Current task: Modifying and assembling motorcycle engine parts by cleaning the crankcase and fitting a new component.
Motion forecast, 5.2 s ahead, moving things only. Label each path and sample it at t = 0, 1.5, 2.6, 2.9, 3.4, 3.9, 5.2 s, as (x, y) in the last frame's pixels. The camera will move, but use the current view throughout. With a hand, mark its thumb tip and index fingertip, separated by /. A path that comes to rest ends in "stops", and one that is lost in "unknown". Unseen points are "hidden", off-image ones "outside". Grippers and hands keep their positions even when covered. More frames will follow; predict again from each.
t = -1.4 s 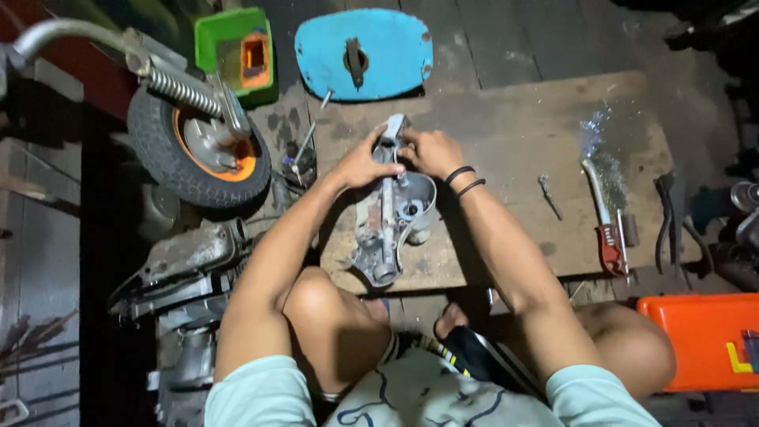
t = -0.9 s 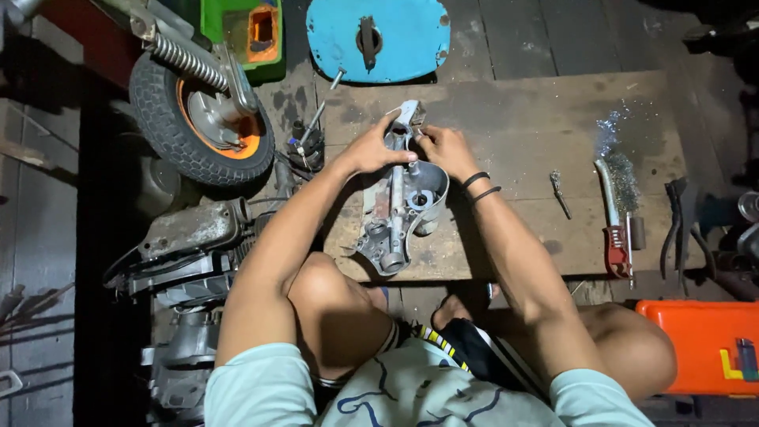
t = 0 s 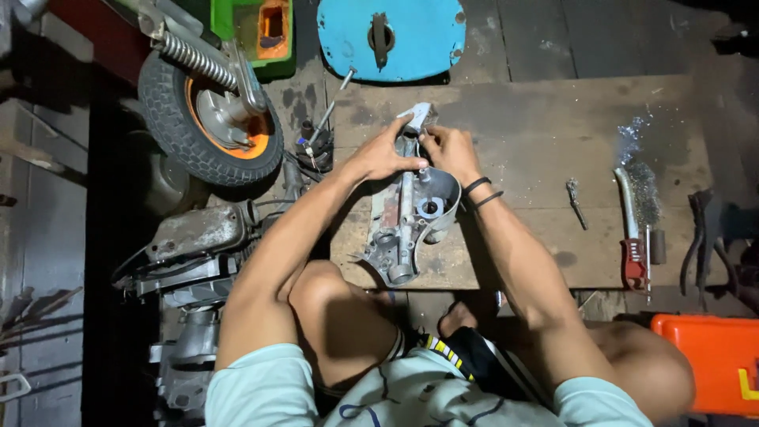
grey cast metal housing: (407, 204) (405, 204) (421, 212) (420, 215) (446, 198) (462, 172) (475, 175)
dark flat metal file: hidden (442, 139) (482, 150) (433, 146) (460, 133) (523, 110) (417, 140)
left hand: (426, 166)/(413, 115) (424, 166)/(406, 120) (374, 152)/(375, 131) (365, 164)/(388, 135) (375, 166)/(383, 135) (390, 176)/(389, 137) (399, 166)/(389, 149)
right hand: (426, 140)/(423, 136) (444, 142)/(443, 140) (420, 148)/(418, 136) (423, 162)/(440, 146) (469, 144)/(478, 142) (475, 118)/(501, 107) (429, 160)/(426, 134)

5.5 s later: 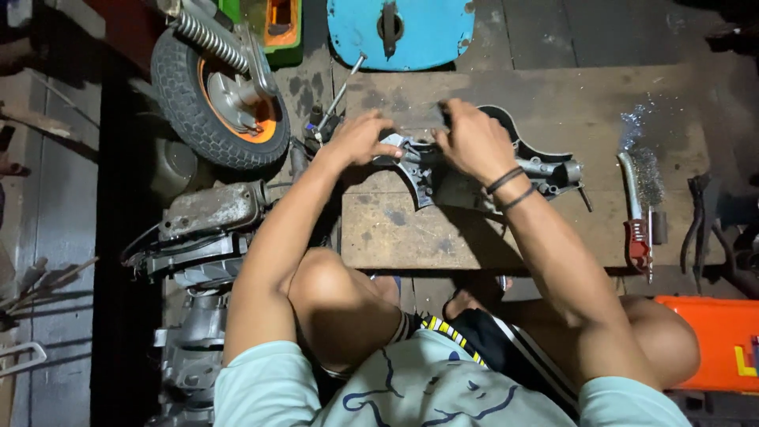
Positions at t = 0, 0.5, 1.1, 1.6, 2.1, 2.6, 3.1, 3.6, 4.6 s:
grey cast metal housing: (480, 160) (470, 161) (477, 128) (470, 108) (467, 112) (454, 108) (453, 86) (453, 81) (443, 101)
dark flat metal file: (446, 111) (487, 100) (470, 57) (435, 56) (412, 86) (499, 110) (521, 131) (519, 149) (536, 141)
left hand: (403, 154)/(393, 129) (395, 163)/(392, 136) (420, 180)/(407, 156) (440, 180)/(428, 171) (444, 191)/(429, 162) (468, 192)/(445, 173) (505, 157)/(477, 150) (467, 115)/(463, 101) (438, 133)/(438, 130)
right hand: (445, 136)/(448, 112) (503, 105)/(501, 96) (488, 59)/(485, 51) (453, 50)/(452, 50) (429, 82)/(420, 72) (497, 112)/(494, 86) (522, 143)/(531, 130) (510, 162)/(514, 140) (542, 151)/(542, 138)

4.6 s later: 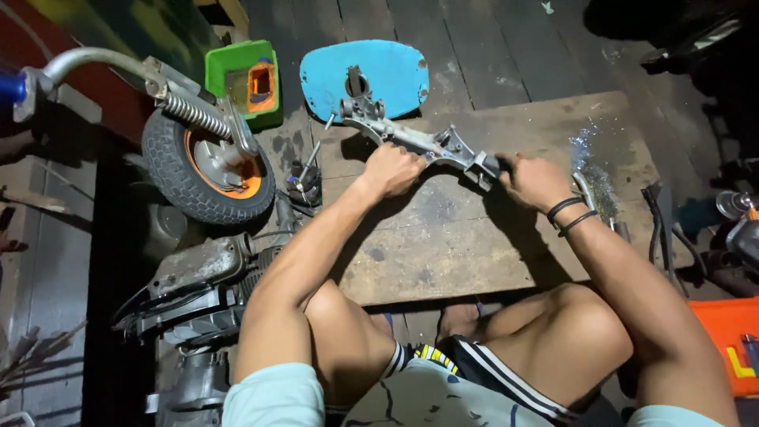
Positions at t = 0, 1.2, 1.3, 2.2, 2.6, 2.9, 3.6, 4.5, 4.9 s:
dark flat metal file: (500, 166) (465, 163) (461, 160) (474, 135) (510, 126) stops
left hand: (413, 168)/(412, 165) (436, 170)/(433, 168) (437, 170)/(435, 166) (435, 161)/(430, 157) (436, 166)/(434, 154) (446, 170)/(441, 156) (424, 178)/(419, 168) stops
right hand: (507, 175)/(505, 163) (474, 172)/(475, 163) (476, 168)/(475, 154) (449, 157)/(453, 152) (485, 142)/(486, 136) (479, 147)/(480, 140) (475, 156)/(483, 139) stops

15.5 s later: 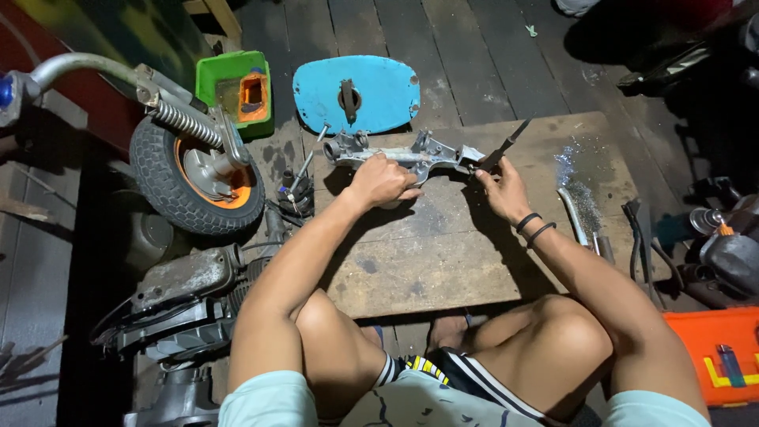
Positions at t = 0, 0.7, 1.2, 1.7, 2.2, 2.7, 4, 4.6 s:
dark flat metal file: (503, 147) (503, 147) (503, 146) (502, 146) (502, 146) (503, 147) (504, 146) (457, 142)
right hand: (481, 173)/(485, 163) (481, 173)/(483, 163) (481, 174)/(485, 163) (481, 173)/(483, 162) (480, 174)/(484, 164) (480, 173)/(484, 164) (481, 170)/(487, 162) (448, 169)/(453, 162)

